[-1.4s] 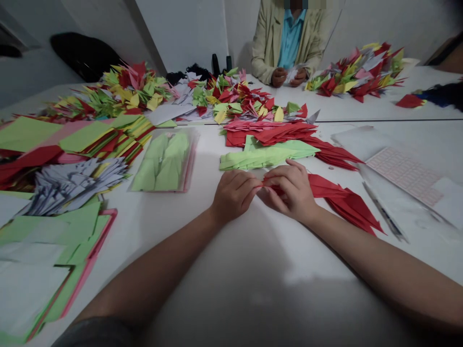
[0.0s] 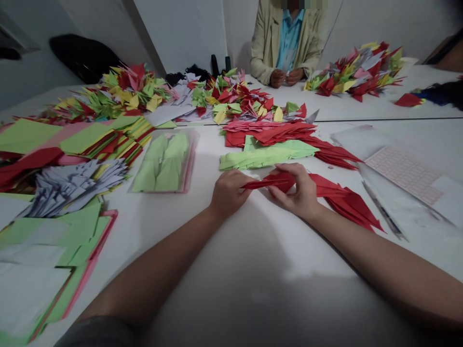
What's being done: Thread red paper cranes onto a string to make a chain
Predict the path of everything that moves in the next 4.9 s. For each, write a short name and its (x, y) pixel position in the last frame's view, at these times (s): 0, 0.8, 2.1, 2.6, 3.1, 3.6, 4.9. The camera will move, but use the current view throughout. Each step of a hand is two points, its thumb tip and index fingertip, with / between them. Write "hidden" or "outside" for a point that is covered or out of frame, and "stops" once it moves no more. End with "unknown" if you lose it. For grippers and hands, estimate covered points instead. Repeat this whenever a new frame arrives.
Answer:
left hand: (253, 185)/(257, 183) (255, 184)/(256, 177) (249, 179)/(247, 173) (252, 181)/(253, 181) (254, 183)/(255, 181) (260, 189)/(256, 189) (261, 188)/(254, 186)
right hand: (270, 187)/(276, 167) (275, 183)/(271, 181) (277, 181)/(276, 180) (272, 186)/(274, 179) (272, 185)/(267, 179) (271, 187)/(266, 185) (277, 175)/(275, 178)

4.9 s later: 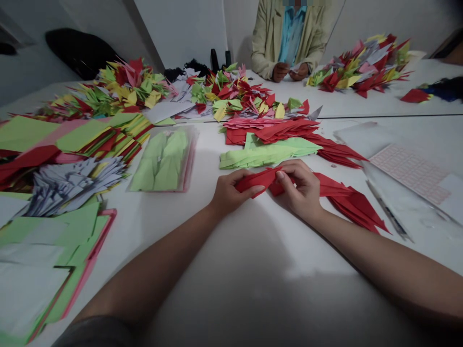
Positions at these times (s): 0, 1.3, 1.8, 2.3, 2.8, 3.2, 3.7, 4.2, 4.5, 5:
red paper crane: (257, 180) (256, 181) (258, 184) (258, 187) (259, 187) (259, 187) (259, 187) (258, 183) (258, 181) (272, 182)
left hand: (262, 187)/(255, 185) (261, 192)/(256, 190) (263, 196)/(250, 196) (264, 198)/(250, 200) (263, 199)/(249, 199) (264, 198)/(250, 199) (263, 198)/(253, 200) (263, 193)/(250, 197) (261, 186)/(257, 190) (264, 193)/(243, 200)
right hand: (279, 175)/(277, 177) (270, 182)/(273, 187) (280, 176)/(280, 181) (275, 188)/(275, 189) (280, 181)/(277, 181) (284, 183)/(283, 185) (268, 190)/(269, 192) (277, 166)/(275, 178) (265, 182)/(273, 190) (261, 190)/(262, 189)

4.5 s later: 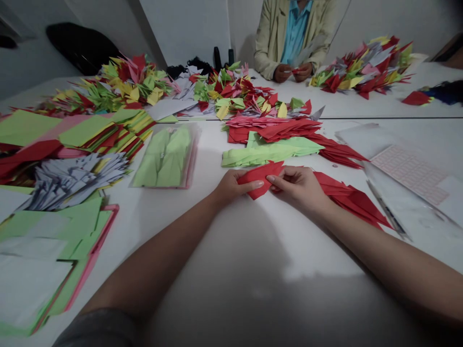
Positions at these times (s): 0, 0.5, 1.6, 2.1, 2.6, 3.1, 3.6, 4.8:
red paper crane: (260, 178) (275, 179) (266, 178) (267, 188) (270, 191) (272, 181) (267, 178) (265, 174)
left hand: (264, 184)/(259, 187) (267, 191)/(245, 197) (257, 180)/(260, 173) (258, 183)/(264, 178) (267, 193)/(260, 198) (268, 192)/(257, 199) (264, 187)/(262, 188) (267, 189)/(266, 182)
right hand: (268, 179)/(275, 188) (264, 188)/(265, 187) (284, 185)/(286, 179) (276, 186)/(271, 182) (266, 191)/(265, 190) (273, 186)/(277, 185) (276, 182)/(274, 183) (277, 186)/(276, 185)

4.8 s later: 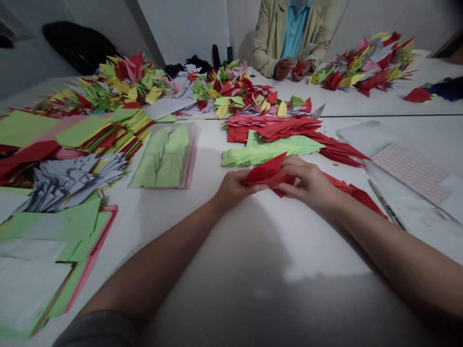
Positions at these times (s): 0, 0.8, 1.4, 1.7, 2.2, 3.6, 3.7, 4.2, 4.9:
red paper crane: (265, 173) (257, 169) (236, 173) (240, 179) hidden (258, 174) (258, 173) (256, 169) (267, 172)
bunch of red paper cranes: hidden (290, 173) (288, 173) (286, 174) (285, 180) (315, 199) (318, 199) (302, 207) (302, 207)
red paper crane: hidden hidden hidden hidden (215, 177) (219, 172) (219, 172) (219, 172) (230, 172)
left hand: (267, 188)/(266, 181) (247, 165)/(249, 178) (224, 167)/(216, 156) (246, 176)/(247, 162) (249, 181)/(256, 165) (253, 179)/(252, 173) (255, 178)/(251, 172) (256, 177)/(248, 170) (263, 188)/(260, 171)
right hand: (277, 185)/(276, 184) (279, 189)/(277, 164) (292, 179)/(288, 160) (289, 185)/(282, 162) (290, 184)/(276, 168) (295, 194)/(297, 194) (299, 191)/(299, 192) (293, 183)/(291, 183) (278, 184)/(275, 183)

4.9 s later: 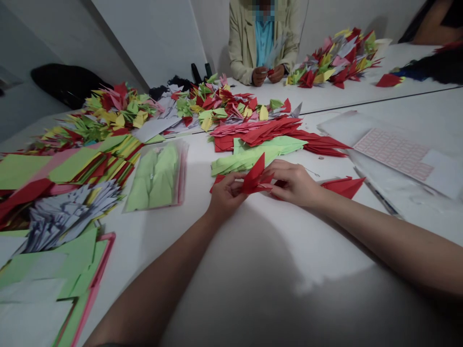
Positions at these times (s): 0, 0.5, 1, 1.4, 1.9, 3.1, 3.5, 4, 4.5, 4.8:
red paper crane: (254, 178) (257, 178) (259, 176) (261, 192) (260, 202) (260, 204) (264, 209) (258, 188) (252, 172) (253, 177)
red paper crane: (218, 184) (222, 183) hidden hidden hidden hidden hidden (243, 181) stops
left hand: (253, 194)/(248, 178) (255, 197)/(252, 171) (254, 192)/(250, 181) (251, 188)/(251, 191) (252, 190)/(249, 197) (252, 190)/(249, 197) (255, 194)/(251, 200) (253, 189)/(249, 189) (250, 185)/(240, 174) (250, 189)/(249, 187)
right hand: (264, 189)/(262, 188) (264, 186)/(266, 191) (276, 160)/(269, 167) (261, 183)/(267, 190) (255, 196)/(264, 198) (255, 193)/(268, 197) (257, 193)/(263, 198) (264, 172)/(264, 175) (273, 166)/(270, 165) (278, 172)/(273, 172)

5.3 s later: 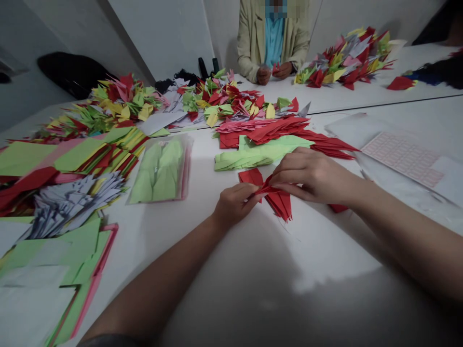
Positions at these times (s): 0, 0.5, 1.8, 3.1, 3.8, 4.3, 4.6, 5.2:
red paper crane: (266, 188) (268, 186) (274, 189) (272, 184) (267, 185) (268, 185) (267, 179) (260, 173)
right hand: (280, 186)/(273, 188) (284, 185)/(276, 185) (289, 184)/(283, 183) (292, 171)/(287, 169) (279, 182)/(278, 179) (279, 182)/(279, 182) (292, 167)/(290, 167) (271, 178)/(281, 184)

